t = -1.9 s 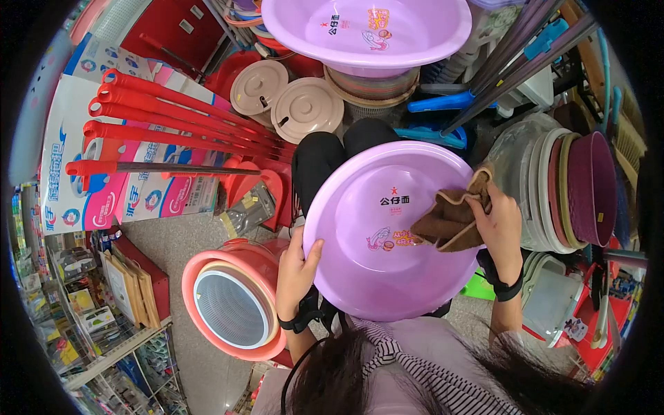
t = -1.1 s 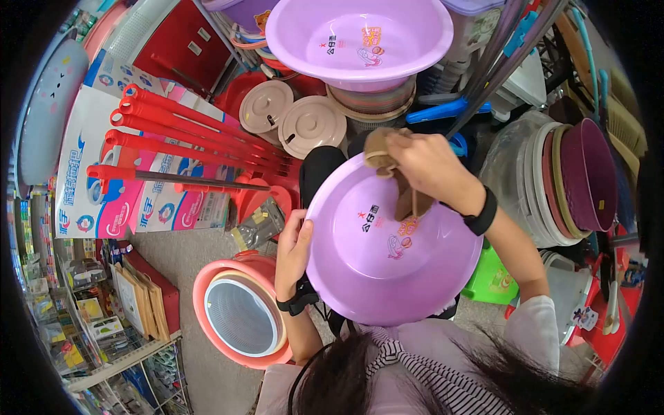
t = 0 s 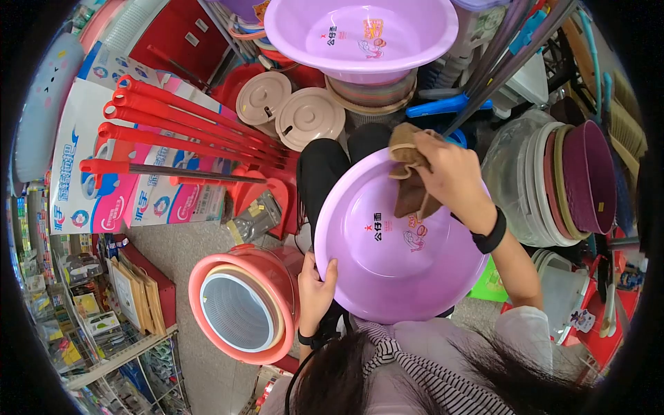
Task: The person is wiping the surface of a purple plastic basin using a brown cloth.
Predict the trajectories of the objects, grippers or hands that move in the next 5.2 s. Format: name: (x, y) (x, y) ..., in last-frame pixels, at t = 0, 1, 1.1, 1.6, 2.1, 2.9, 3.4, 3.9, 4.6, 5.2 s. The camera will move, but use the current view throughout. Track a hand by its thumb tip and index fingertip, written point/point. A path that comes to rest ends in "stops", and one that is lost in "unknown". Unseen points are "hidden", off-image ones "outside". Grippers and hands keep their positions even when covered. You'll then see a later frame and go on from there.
brown cloth: (413, 171) (444, 180) (417, 178) (423, 199) (421, 248) (430, 245) (405, 259) (412, 246) (406, 229) (380, 241)
left hand: (335, 259)/(328, 261) (337, 247)/(319, 219) (338, 247)/(321, 218) (339, 253)/(320, 218) (339, 255)/(319, 219) (348, 261)/(328, 226) (335, 258)/(319, 227) (343, 255)/(322, 220) (337, 259)/(319, 227) (332, 256)/(312, 225)
right hand: (415, 163)/(410, 146) (459, 172)/(467, 152) (438, 185)/(434, 163) (428, 189)/(423, 175) (431, 238)/(432, 231) (434, 216)/(435, 219) (418, 246)/(417, 243) (415, 211)/(414, 210) (408, 193)/(411, 190) (366, 245)/(357, 241)

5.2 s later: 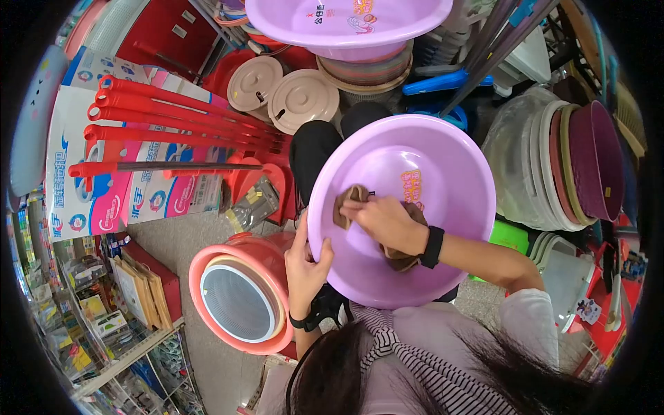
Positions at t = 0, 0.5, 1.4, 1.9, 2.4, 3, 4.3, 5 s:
brown cloth: (379, 224) (424, 235) (366, 218) (372, 235) (419, 236) (369, 244) (366, 233) (400, 252)
right hand: (364, 228)/(355, 224) (436, 201)/(436, 201) (377, 188)/(371, 177) (366, 218)/(351, 211) (435, 199)/(435, 199) (370, 215)/(368, 211) (352, 235)/(344, 232) (419, 249)/(418, 247)

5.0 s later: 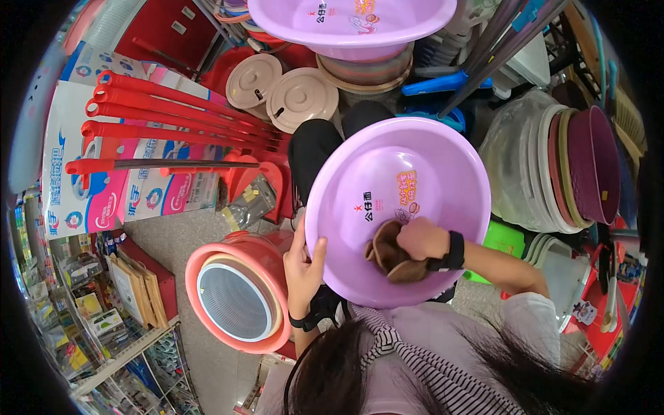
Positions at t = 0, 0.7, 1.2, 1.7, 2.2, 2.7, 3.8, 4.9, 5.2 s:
purple plastic basin: (397, 212) (387, 216) (327, 232) (258, 159) hidden hidden hidden hidden hidden
purple plastic basin: (351, 13) (351, 13) (351, 13) (351, 13) (351, 13) (351, 13) (351, 13) (351, 13) outside
brown cloth: (397, 253) (514, 220) (489, 197) (541, 215) hidden hidden outside (449, 102) (435, 77)
left hand: (323, 239)/(305, 212) (322, 251)/(288, 216) (251, 299)/(215, 260) (200, 297)/(167, 256) unknown
right hand: (416, 250)/(415, 248) (573, 232)/(550, 228) (464, 207)/(490, 214) (558, 189)/(586, 159) unknown

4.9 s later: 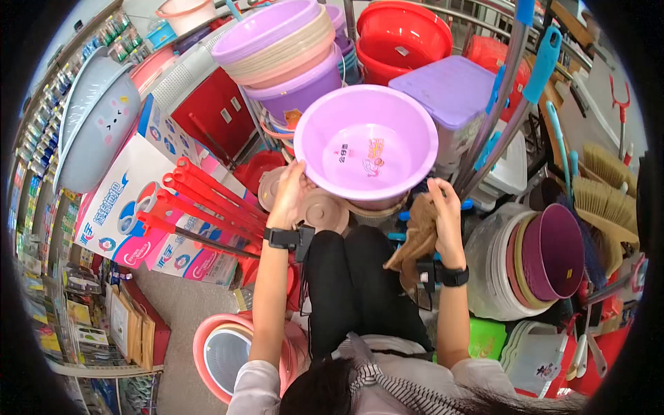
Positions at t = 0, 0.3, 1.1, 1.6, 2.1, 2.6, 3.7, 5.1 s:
purple plastic basin: (365, 145) (366, 140) (324, 280) (336, 304) (338, 296) (338, 289) (347, 278) (347, 289)
brown cloth: (415, 239) (413, 217) (469, 267) (329, 290) (337, 275) (336, 275) (331, 281) (351, 286)
left hand: (303, 160)/(311, 160) (300, 149)/(307, 150) (277, 328)/(261, 311) (295, 337)/(283, 321) (295, 326)/(288, 311) (296, 323)/(290, 305) (299, 311)/(296, 295) (305, 321)/(300, 303)
right hand: (433, 183)/(430, 185) (427, 162)/(426, 169) (518, 222)/(500, 239) (356, 271)/(350, 261) (343, 275)/(342, 244) (324, 275)/(328, 248) (328, 262)/(327, 250) (357, 247)/(359, 244)

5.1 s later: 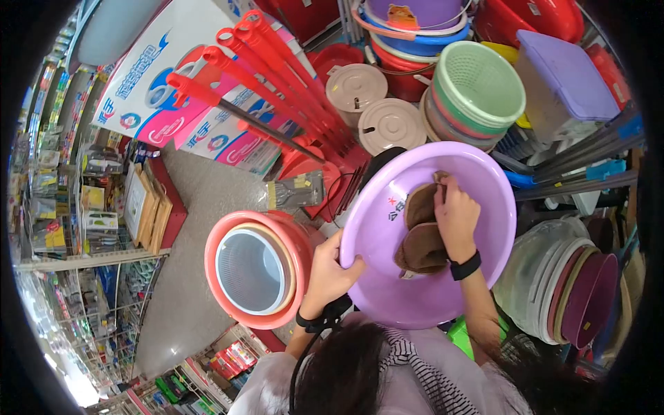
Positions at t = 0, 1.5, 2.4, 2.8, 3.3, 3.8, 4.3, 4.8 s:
purple plastic basin: (427, 236) (431, 230) (432, 227) (433, 229) (433, 229) (433, 233) (437, 232) (440, 231)
brown cloth: (423, 228) (395, 234) (394, 246) (424, 224) (431, 230) (423, 227) (413, 220) (407, 223)
right hand: (447, 187)/(450, 184) (391, 199)/(395, 193) (380, 230)/(379, 223) (435, 177)/(437, 174) (450, 198)/(455, 199) (434, 185)/(437, 183) (430, 178)/(435, 173) (411, 181)/(417, 177)

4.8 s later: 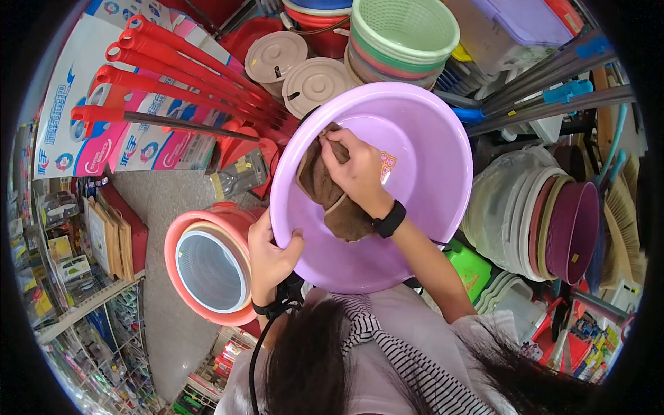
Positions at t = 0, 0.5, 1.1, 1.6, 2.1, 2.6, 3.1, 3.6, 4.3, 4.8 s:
purple plastic basin: (371, 188) (374, 187) (377, 192) (377, 193) (380, 192) (381, 188) (382, 189) stops
brown cloth: (333, 187) (334, 193) (371, 185) (374, 190) (368, 229) (352, 199) (359, 180) (397, 183) (365, 260) (333, 233)
right hand: (327, 141)/(333, 134) (331, 142)/(337, 137) (371, 139)/(374, 136) (382, 143)/(386, 140) (336, 233)/(338, 232) (329, 178)/(331, 170) (351, 181)/(348, 142) (391, 153)/(382, 130) (368, 249)/(373, 243) (331, 217)/(326, 205)

